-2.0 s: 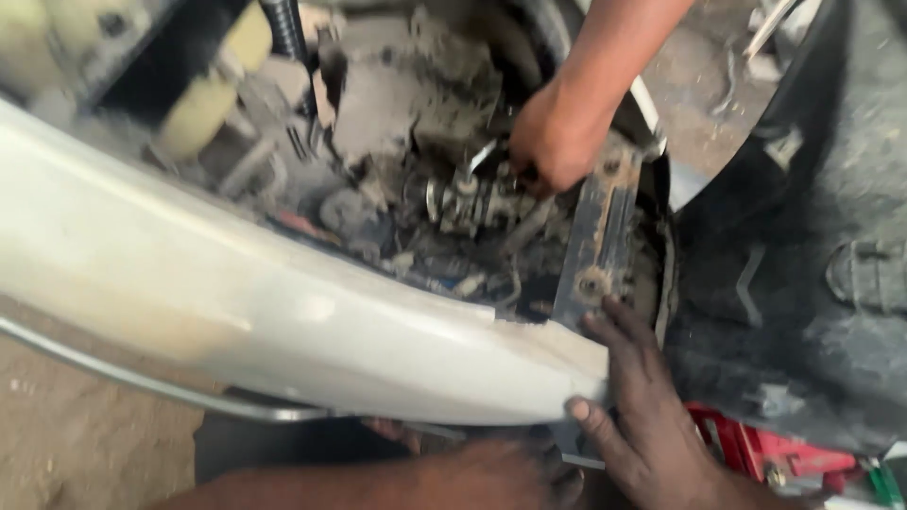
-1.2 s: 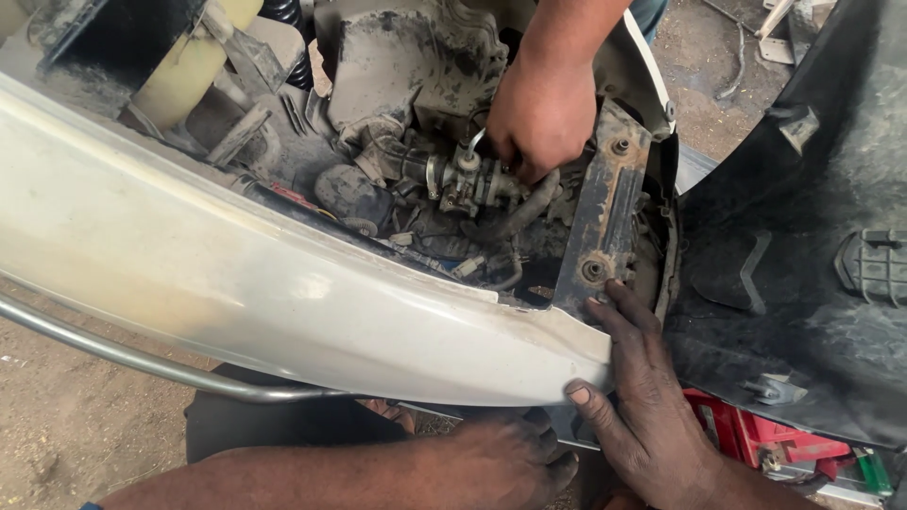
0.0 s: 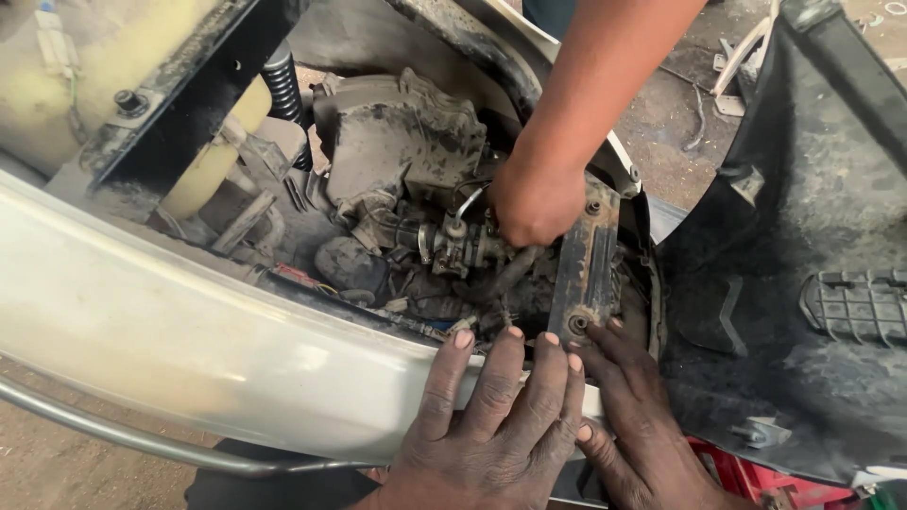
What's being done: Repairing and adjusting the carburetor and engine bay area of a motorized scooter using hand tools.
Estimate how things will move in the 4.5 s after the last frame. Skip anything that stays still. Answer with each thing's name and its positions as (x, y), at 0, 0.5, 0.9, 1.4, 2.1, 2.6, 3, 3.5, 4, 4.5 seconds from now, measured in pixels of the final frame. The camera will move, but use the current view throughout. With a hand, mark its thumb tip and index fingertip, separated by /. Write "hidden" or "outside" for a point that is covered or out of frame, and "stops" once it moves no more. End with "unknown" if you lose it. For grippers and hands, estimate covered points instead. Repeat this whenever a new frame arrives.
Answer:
white scooter side panel: (255, 354) (255, 354) (255, 354) (255, 354) (255, 354) (255, 354) (255, 354) (255, 354) (255, 354) (199, 356)
left hand: (583, 445)/(564, 371) (564, 415)/(564, 346) (550, 398)/(520, 276) (550, 396)/(496, 295) (546, 406)/(479, 368) (547, 406)/(479, 367) (548, 408)/(478, 371) (549, 411)/(479, 373) (549, 408)/(485, 360) (532, 423)/(488, 344)
right hand: (576, 423)/(577, 345) (574, 425)/(578, 353) (572, 423)/(572, 361) (569, 424)/(566, 366) (570, 434)/(564, 370) (568, 436)/(563, 374) (568, 438)/(564, 374) (568, 438)/(564, 371) (567, 438)/(567, 368) (605, 312)/(610, 291)

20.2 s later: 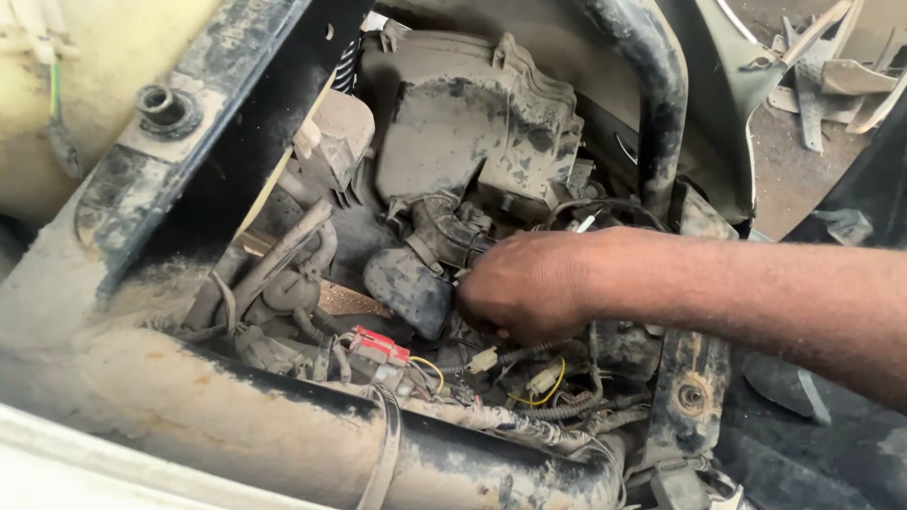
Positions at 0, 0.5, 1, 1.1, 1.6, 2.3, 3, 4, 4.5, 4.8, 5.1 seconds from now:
small steel spanner: hidden hidden (455, 449) outside (535, 427) (591, 350) (689, 418) (504, 332) (492, 318) (504, 324) hidden
right hand: (515, 332)/(522, 326) (570, 348)/(551, 349) (561, 455)/(534, 417) outside/(545, 487) outside (632, 359)/(632, 356) (643, 385)/(641, 368) (693, 337)/(674, 317) (713, 334)/(688, 318) (720, 331)/(696, 317) (728, 333)/(705, 321)

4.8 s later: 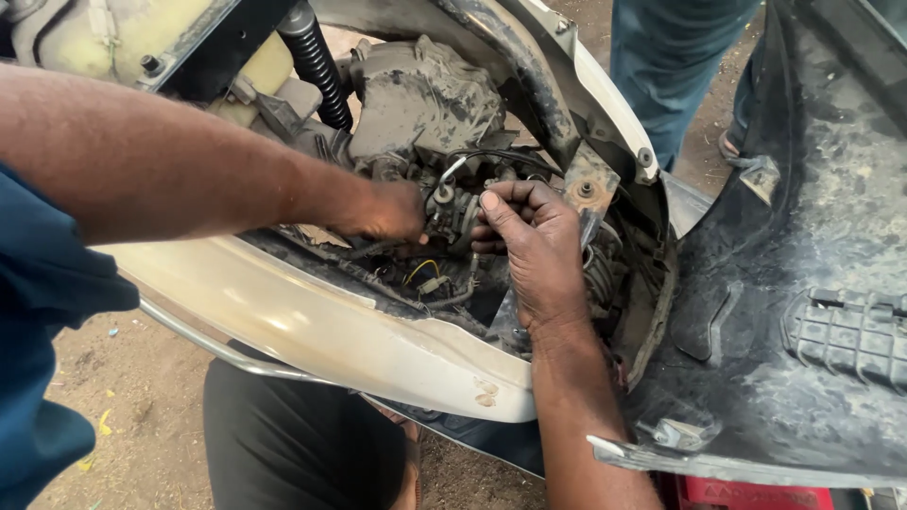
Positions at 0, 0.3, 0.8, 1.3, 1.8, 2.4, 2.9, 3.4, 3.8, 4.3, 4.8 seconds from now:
small steel spanner: (432, 238) hidden hidden hidden hidden hidden hidden hidden (445, 271) (445, 262) (437, 285)
left hand: (426, 242)/(410, 251) (429, 246)/(410, 244) (429, 243)/(413, 243) (422, 254)/(414, 240) (426, 242)/(400, 238) (420, 243)/(401, 234) (423, 241)/(406, 232) (463, 315)/(421, 290) (442, 281)/(447, 270) (415, 260)/(434, 263) (426, 283)/(425, 280)
right hand: (488, 196)/(487, 194) (493, 197)/(490, 195) (496, 195)/(490, 196) (508, 195)/(502, 200) (529, 186)/(521, 194) (544, 190)/(527, 193) (562, 192)/(542, 196) (571, 194)/(555, 196) (529, 216)/(525, 209) (558, 217)/(548, 208) (637, 214)/(644, 204)

